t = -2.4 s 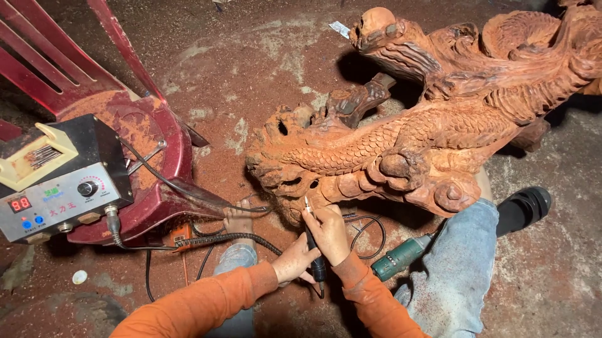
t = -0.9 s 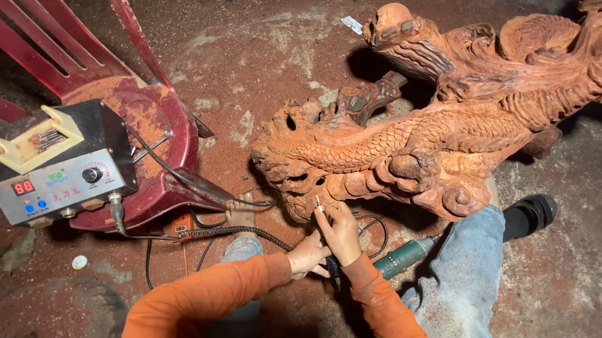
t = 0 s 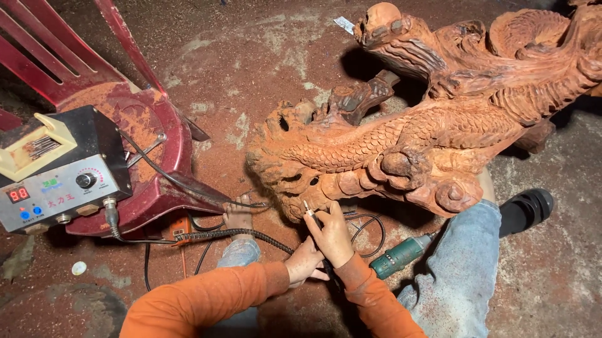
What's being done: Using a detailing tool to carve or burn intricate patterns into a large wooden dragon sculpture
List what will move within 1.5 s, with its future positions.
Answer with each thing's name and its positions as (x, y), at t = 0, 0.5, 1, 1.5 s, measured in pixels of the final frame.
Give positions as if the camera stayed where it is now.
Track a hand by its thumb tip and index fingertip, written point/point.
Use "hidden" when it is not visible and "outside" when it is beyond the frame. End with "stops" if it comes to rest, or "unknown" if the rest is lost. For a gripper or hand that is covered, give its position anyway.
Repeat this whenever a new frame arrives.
right hand: (306, 218)/(312, 220) (309, 211)/(311, 211) (303, 216)/(308, 214) (318, 203)/(324, 218)

